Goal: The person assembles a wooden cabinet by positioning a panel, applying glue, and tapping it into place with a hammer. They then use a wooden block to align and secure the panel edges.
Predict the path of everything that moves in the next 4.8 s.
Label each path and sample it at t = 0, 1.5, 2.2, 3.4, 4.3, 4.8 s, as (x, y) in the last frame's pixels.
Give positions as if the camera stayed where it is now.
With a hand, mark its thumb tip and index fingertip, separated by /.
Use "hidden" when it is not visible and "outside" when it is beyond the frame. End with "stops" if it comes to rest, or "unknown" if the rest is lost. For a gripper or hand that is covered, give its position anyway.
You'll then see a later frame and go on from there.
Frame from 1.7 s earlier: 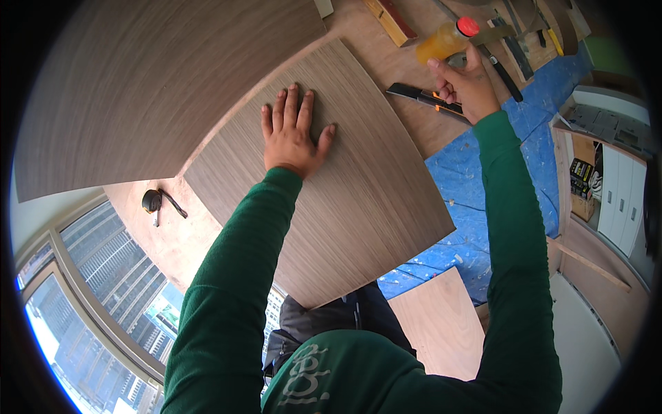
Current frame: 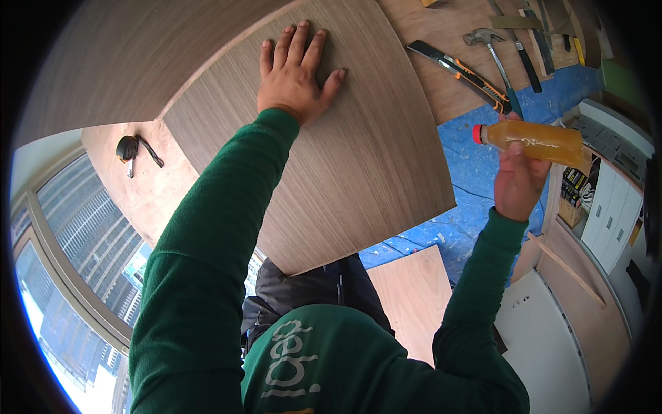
amber glue bottle with red cap: (530, 141) (488, 121) (488, 116) (489, 128) (485, 124) (515, 91)
right hand: (514, 141)/(531, 119) (478, 119)/(484, 106) (476, 116)/(482, 103) (480, 126)/(484, 112) (482, 122)/(481, 113) (538, 90)/(516, 76)

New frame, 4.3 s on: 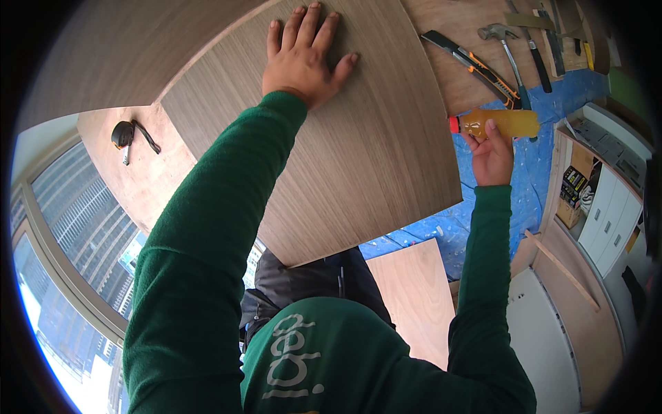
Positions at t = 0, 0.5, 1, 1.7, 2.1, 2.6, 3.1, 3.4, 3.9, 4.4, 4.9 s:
claw hammer with blue grip: (515, 68) (515, 68) (515, 68) (515, 68) (515, 68) (515, 68) (518, 65) (528, 124) (492, 158) stops
amber glue bottle with red cap: (495, 124) (529, 93) outside outside outside outside hidden hidden hidden hidden hidden
right hand: (492, 122)/(491, 112) (551, 94)/(529, 78) outside outside outside (502, 41)/(498, 45) (508, 54)/(515, 54) (518, 107)/(515, 112) (483, 145)/(480, 158) (483, 145)/(480, 148) (482, 147)/(481, 152)

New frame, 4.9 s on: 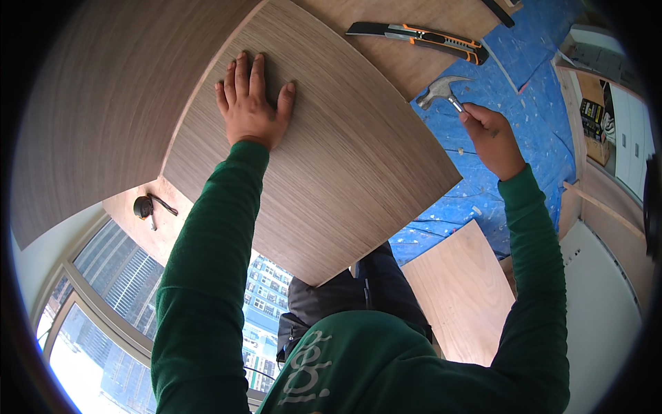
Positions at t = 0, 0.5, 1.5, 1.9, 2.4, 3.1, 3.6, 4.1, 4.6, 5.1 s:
claw hammer with blue grip: (476, 124) (474, 122) (461, 121) (463, 129) (463, 152) (470, 131) (470, 137) (469, 140) (470, 138) (473, 144)
right hand: (461, 115)/(463, 121) (459, 114)/(460, 120) (449, 112)/(448, 99) (454, 126)/(453, 112) (457, 146)/(454, 129) (456, 121)/(453, 111) (460, 127)/(457, 112) (461, 130)/(456, 115) (460, 128)/(455, 107) (463, 135)/(461, 120)

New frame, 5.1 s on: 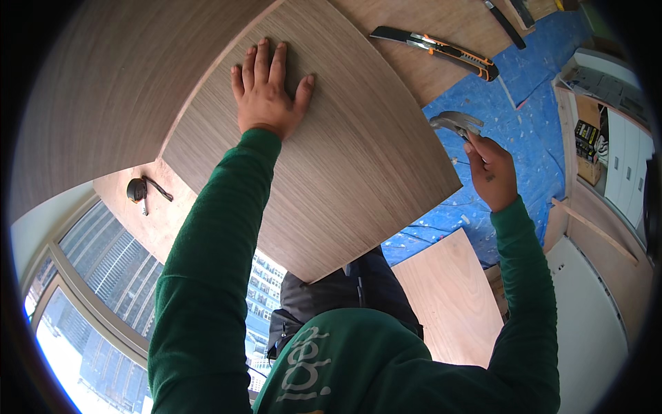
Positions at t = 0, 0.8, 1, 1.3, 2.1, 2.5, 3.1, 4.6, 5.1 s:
claw hammer with blue grip: (477, 154) (462, 119) (463, 123) (464, 129) (477, 155) (473, 140) (485, 154) (484, 170) (498, 192)
right hand: (468, 145)/(467, 130) (449, 110)/(444, 106) (450, 114)/(447, 106) (452, 119)/(448, 111) (467, 144)/(465, 132) (463, 128)/(460, 118) (474, 141)/(473, 127) (476, 161)/(473, 150) (492, 178)/(482, 178)

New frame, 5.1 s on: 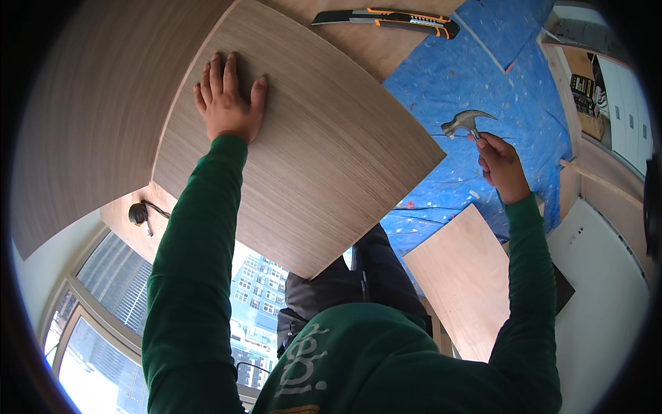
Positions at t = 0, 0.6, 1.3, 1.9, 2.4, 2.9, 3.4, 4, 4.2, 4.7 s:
claw hammer with blue grip: (488, 155) (440, 216) (432, 214) (427, 215) (426, 213) (431, 207) (419, 213) (394, 238) (394, 239) (392, 245)
right hand: (479, 141)/(469, 143) (453, 196)/(444, 203) (444, 191)/(436, 199) (445, 194)/(430, 198) (441, 191)/(429, 200) (446, 189)/(432, 197) (430, 191)/(417, 202) (404, 216)/(390, 229) (411, 220)/(397, 229) (411, 220)/(399, 228)

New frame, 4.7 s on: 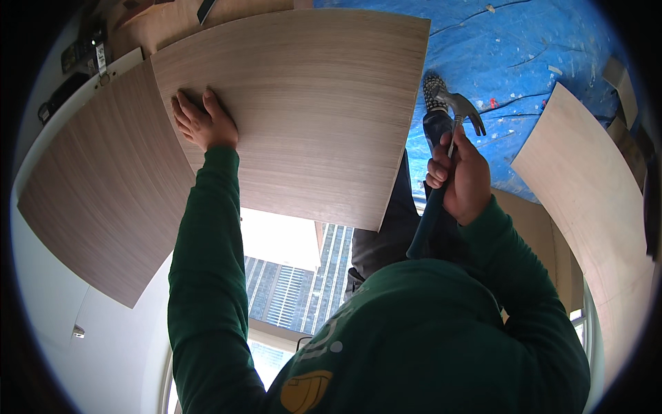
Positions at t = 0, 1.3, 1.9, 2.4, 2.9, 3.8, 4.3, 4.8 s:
claw hammer with blue grip: (444, 168) (440, 194) (415, 215) (406, 239) (412, 248) (406, 263) (406, 258) (410, 252)
left hand: (208, 90)/(176, 92) (262, 92)/(231, 59) (261, 90)/(229, 58) stops
right hand: (458, 127)/(445, 144) (448, 175)/(432, 171) (429, 195)/(414, 196) (413, 221)/(400, 223) (414, 233)/(403, 237) (406, 250)/(396, 255) (408, 245)/(397, 249) (410, 239)/(401, 242)

